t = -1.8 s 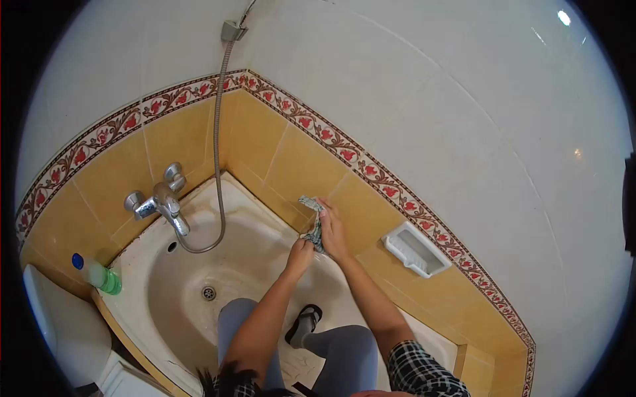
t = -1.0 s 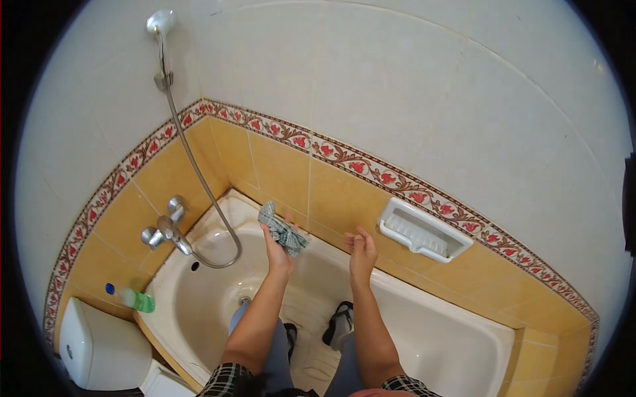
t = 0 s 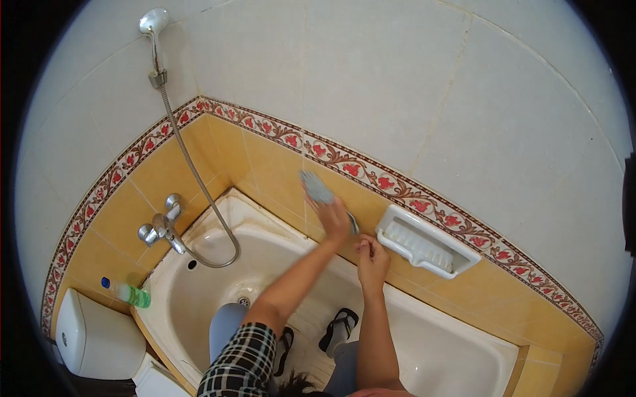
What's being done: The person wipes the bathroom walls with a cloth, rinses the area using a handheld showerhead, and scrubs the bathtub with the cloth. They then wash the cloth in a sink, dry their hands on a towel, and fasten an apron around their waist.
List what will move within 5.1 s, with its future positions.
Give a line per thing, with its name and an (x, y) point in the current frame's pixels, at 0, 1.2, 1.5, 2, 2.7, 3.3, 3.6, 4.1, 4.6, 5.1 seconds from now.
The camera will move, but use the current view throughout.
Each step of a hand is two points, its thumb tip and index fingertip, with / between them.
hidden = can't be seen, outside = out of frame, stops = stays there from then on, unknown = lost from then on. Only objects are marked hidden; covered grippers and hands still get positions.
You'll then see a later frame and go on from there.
gray checked cloth: (323, 196) (384, 41) (284, 132) (333, 90) (314, 173) (270, 185) (313, 228) (339, 205) (336, 105) (386, 155)
left hand: (334, 198)/(317, 182) (391, 65)/(394, 18) (294, 134)/(272, 124) (343, 88)/(308, 62) (332, 177)/(324, 175) (269, 179)/(263, 177) (316, 220)/(305, 219) (363, 217)/(352, 194) (362, 111)/(335, 75) (400, 172)/(391, 134)
right hand: (365, 241)/(362, 237) (319, 266)/(323, 253) (330, 268)/(336, 255) (332, 274)/(338, 263) (332, 275)/(337, 265) (348, 282)/(353, 272) (337, 279)/(342, 271) (339, 278)/(343, 270) (335, 277)/(340, 267) (347, 264)/(347, 248)

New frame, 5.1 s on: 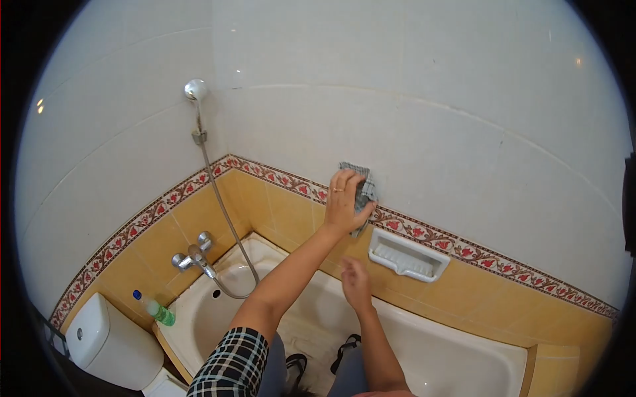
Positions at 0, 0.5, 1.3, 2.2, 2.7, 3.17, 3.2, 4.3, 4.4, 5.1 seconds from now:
gray checked cloth: (361, 191) (337, 174) (277, 237) (239, 167) (273, 223) (283, 170) (281, 188) (292, 172) (304, 123) (259, 172)
left hand: (371, 200)/(362, 178) (311, 219)/(310, 201) (314, 317)/(312, 313) (312, 304)/(310, 300) (317, 305)/(316, 302) (310, 305)/(308, 302) (310, 305)/(309, 302) (306, 307)/(306, 304) (301, 305)/(299, 303) (300, 301)/(299, 300)
right hand: (345, 270)/(345, 259) (328, 195)/(342, 171) (287, 241)/(274, 232) (250, 173)/(241, 162) (286, 229)/(275, 222) (293, 187)/(284, 172) (294, 202)/(284, 189) (306, 188)/(293, 170) (311, 141)/(301, 116) (272, 181)/(259, 170)

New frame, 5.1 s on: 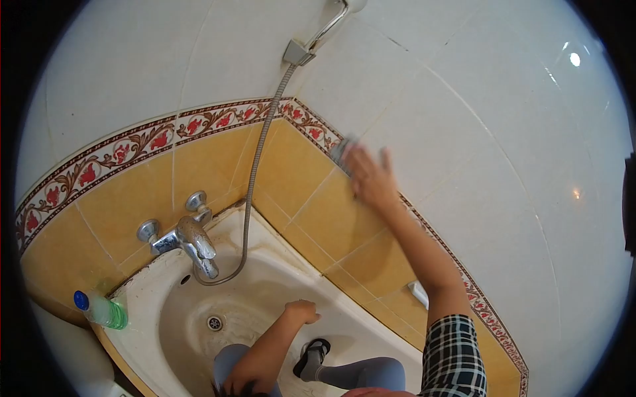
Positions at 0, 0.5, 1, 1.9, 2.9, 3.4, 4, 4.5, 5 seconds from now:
gray checked cloth: (344, 154) (260, 178) (393, 140) (385, 203) (337, 268) (367, 186) (295, 168) (296, 232) (479, 199)
left hand: (319, 317)/(309, 312) (319, 319)/(309, 313) (333, 323)/(324, 316) (339, 325)/(330, 319) (339, 327)/(329, 321) (332, 325)/(324, 318) (324, 320)/(316, 314) (335, 316)/(325, 311) (339, 326)/(329, 318)
right hand: (356, 176)/(347, 153) (270, 200)/(263, 182) (393, 160)/(398, 136) (381, 223)/(386, 204) (346, 277)/(336, 264) (356, 204)/(366, 184) (296, 187)/(293, 166) (306, 247)/(295, 233) (464, 211)/(478, 192)

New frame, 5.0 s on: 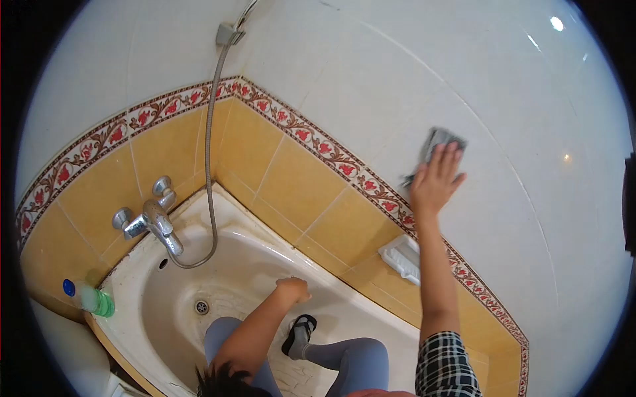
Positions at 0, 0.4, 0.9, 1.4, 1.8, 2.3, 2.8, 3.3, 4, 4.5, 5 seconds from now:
gray checked cloth: (439, 151) (331, 239) (348, 221) (414, 99) (461, 173) (400, 181) (370, 182) (403, 182) (348, 207) (464, 135) (500, 163)
left hand: (310, 298)/(300, 291) (323, 263)/(319, 246) (348, 224)/(339, 193) (429, 89)/(412, 61) (451, 185)/(469, 165) (402, 196)/(402, 174) (379, 183)/(365, 163) (409, 190)/(395, 169) (357, 215)/(341, 200) (455, 151)/(469, 128) (487, 176)/(507, 160)
right hand: (424, 166)/(436, 144) (342, 236)/(340, 221) (364, 286)/(366, 267) (335, 305)/(336, 289) (329, 318)/(325, 310) (344, 316)/(341, 298) (347, 312)/(346, 302) (337, 317)/(335, 305) (344, 316)/(341, 305) (352, 305)/(353, 286) (349, 301)/(342, 290)

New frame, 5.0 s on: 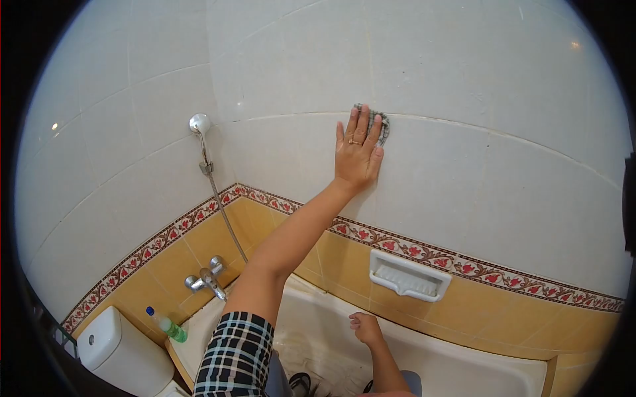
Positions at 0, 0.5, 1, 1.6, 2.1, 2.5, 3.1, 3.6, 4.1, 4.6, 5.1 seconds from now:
gray checked cloth: (375, 125) (266, 187) (288, 142) (271, 248) (343, 185) (279, 124) (346, 115) (256, 15) outside outside (285, 61)
left hand: (378, 148)/(377, 116) (273, 187)/(261, 181) (295, 156)/(286, 136) (271, 246)/(265, 244) (346, 204)/(343, 180) (294, 132)/(274, 119) (353, 137)/(348, 106) (264, 23)/(253, 12) outside outside (295, 72)/(281, 55)
right hand: (358, 328)/(350, 318) (345, 332)/(343, 323) (354, 341)/(356, 334) (368, 345)/(373, 339) (347, 345)/(352, 338) (356, 343)/(361, 334) (336, 336)/(336, 333) (345, 278)/(347, 273) (387, 84)/(399, 56) (386, 105)/(397, 67) (384, 111)/(392, 62)

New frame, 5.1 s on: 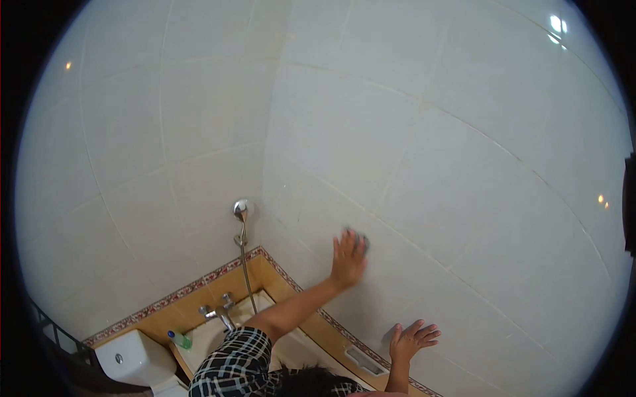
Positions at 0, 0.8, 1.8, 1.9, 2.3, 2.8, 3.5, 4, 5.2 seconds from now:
gray checked cloth: (359, 242) (283, 246) (294, 242) (301, 242) (360, 216) (356, 211) (402, 153) (375, 150) (299, 266)
left hand: (363, 261)/(359, 239) (278, 233)/(269, 228) (298, 243)/(288, 229) (307, 248)/(297, 232) (365, 239)/(364, 211) (361, 226)/(355, 200) (406, 173)/(402, 139) (367, 166)/(381, 144) (282, 245)/(274, 241)
right hand: (401, 326)/(424, 321) (399, 328)/(424, 325) (396, 329)/(427, 325) (395, 334)/(423, 334) (391, 337)/(415, 332) (414, 336)/(434, 328) (430, 338)/(447, 328) (406, 336)/(425, 324) (394, 332)/(427, 327)

